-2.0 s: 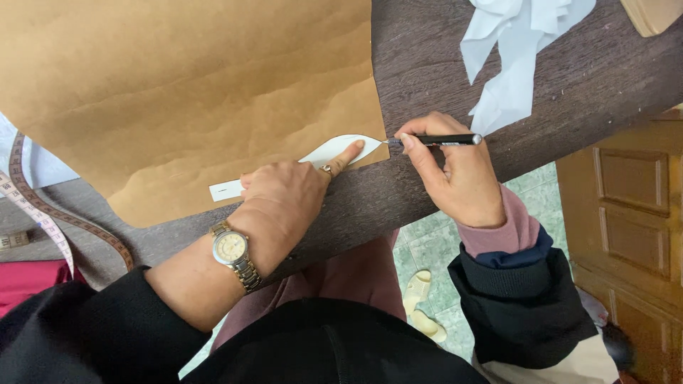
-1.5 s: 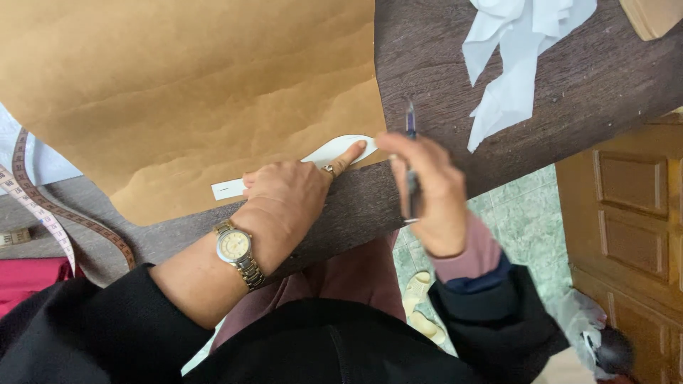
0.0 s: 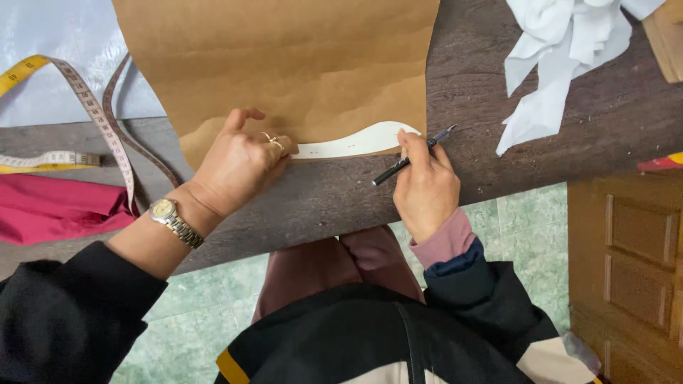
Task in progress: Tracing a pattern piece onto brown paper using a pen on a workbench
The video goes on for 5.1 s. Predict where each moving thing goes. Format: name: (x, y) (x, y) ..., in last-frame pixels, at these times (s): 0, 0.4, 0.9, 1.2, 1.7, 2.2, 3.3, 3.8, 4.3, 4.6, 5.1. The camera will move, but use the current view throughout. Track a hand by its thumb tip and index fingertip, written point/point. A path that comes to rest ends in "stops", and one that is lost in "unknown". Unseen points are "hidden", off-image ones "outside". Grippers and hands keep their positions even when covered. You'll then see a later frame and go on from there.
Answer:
black pen: (414, 156) (407, 156) (411, 154) (412, 154) (354, 199) (291, 183) (287, 183) (308, 182) (347, 176) (373, 174) (404, 165)
left hand: (288, 154)/(280, 157) (292, 146)/(275, 148) (282, 152)/(354, 149) (277, 154)/(357, 148) (275, 153)/(358, 149) (277, 152)/(356, 147) (273, 156)/(356, 147) (276, 154)/(356, 147) (276, 151)/(354, 148) (273, 150)/(356, 148) (279, 143)/(353, 149)
right hand: (409, 155)/(400, 137) (405, 157)/(395, 140) (412, 171)/(397, 130) (409, 164)/(397, 131) (338, 187)/(333, 165) (272, 176)/(272, 167) (272, 175)/(269, 163) (291, 172)/(289, 164) (330, 168)/(330, 160) (355, 164)/(353, 159) (385, 157)/(381, 154)

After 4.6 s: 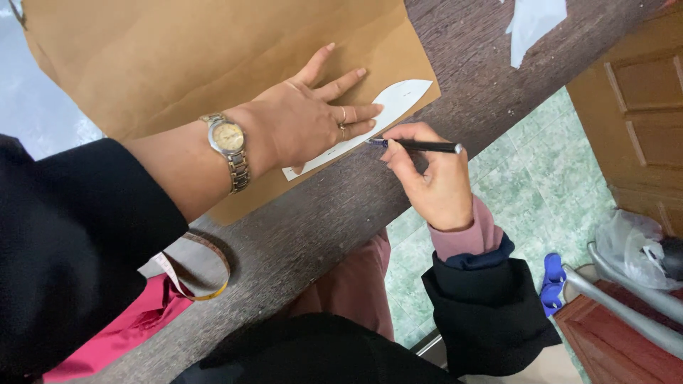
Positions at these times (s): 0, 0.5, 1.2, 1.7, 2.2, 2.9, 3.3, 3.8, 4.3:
black pen: (416, 145) (444, 121) (449, 116) (474, 90) (488, 74) (507, 71) (461, 119) (447, 124) (444, 125)
left hand: (294, 170)/(375, 130) (297, 161)/(373, 132) (341, 138)/(394, 116) (344, 133)/(402, 112) (348, 125)/(398, 115) (348, 126)/(400, 115) (289, 160)/(413, 100) (283, 170)/(408, 106) (306, 154)/(405, 107)
right hand: (393, 144)/(387, 140) (420, 122)/(413, 121) (425, 117)/(418, 117) (450, 91)/(442, 95) (462, 74)/(457, 77) (483, 65)/(474, 68) (432, 118)/(432, 109) (413, 126)/(410, 122) (411, 125)/(408, 122)

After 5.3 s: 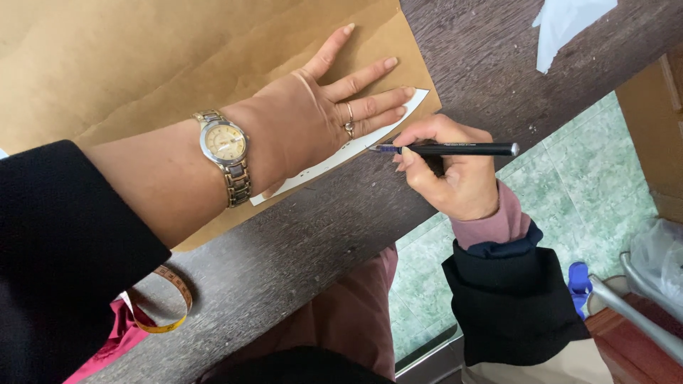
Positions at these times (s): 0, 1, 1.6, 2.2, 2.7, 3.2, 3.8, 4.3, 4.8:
black pen: (445, 149) (489, 140) (516, 71) (428, 148) (395, 130) (417, 133) (440, 135) stops
white curved pattern piece: (348, 150) (348, 150) (348, 150) (357, 235) (337, 167) hidden hidden hidden hidden
brown paper sheet: (192, 60) (192, 60) (192, 60) (192, 60) (192, 60) (201, 74) (224, 81) stops
left hand: (271, 180)/(403, 118) (326, 148)/(407, 121) (268, 182)/(281, 158) (294, 182)/(284, 176) (270, 163)/(270, 159) (296, 181)/(298, 147) (331, 178)/(342, 150) (332, 172)/(343, 148) (331, 172)/(342, 147)
right hand: (402, 149)/(401, 142) (449, 132)/(441, 128) (496, 74)/(476, 75) (384, 191)/(372, 152) (397, 143)/(374, 128) unknown

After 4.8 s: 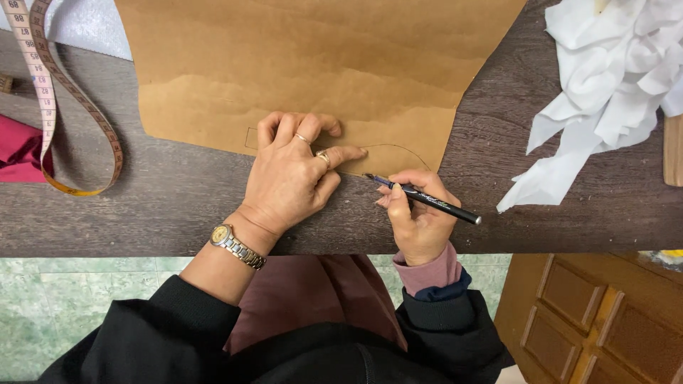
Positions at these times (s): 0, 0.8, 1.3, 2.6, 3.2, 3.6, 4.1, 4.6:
black pen: (424, 197) (425, 198) (512, 180) (505, 179) (412, 136) (407, 118) (406, 87) (421, 92)
left hand: (331, 168)/(354, 156) (332, 166)/(355, 156) (332, 172)/(356, 158) (332, 175)/(359, 161) (332, 180)/(352, 162) (326, 181)/(350, 158) (317, 162)/(349, 135) (287, 153)/(323, 127)
right hand: (395, 184)/(393, 180) (398, 186)/(395, 185) (503, 164)/(490, 148) (485, 166)/(471, 145) (381, 150)/(388, 105) (377, 136)/(379, 97) (378, 109)/(383, 75) (396, 113)/(404, 59)

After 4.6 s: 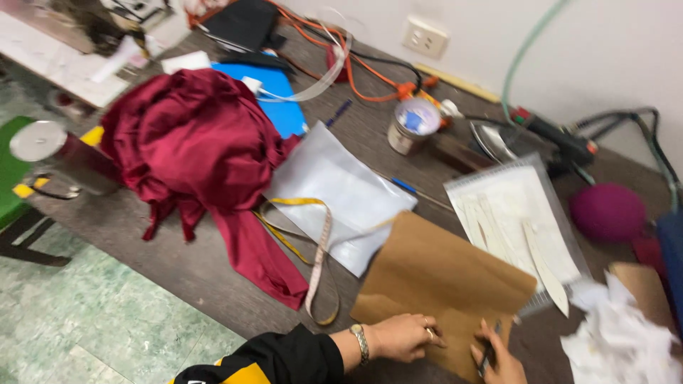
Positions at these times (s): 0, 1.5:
left hand: (423, 349)/(446, 344) (470, 252)/(454, 271)
right hand: (472, 352)/(482, 323) (475, 332)/(484, 328)

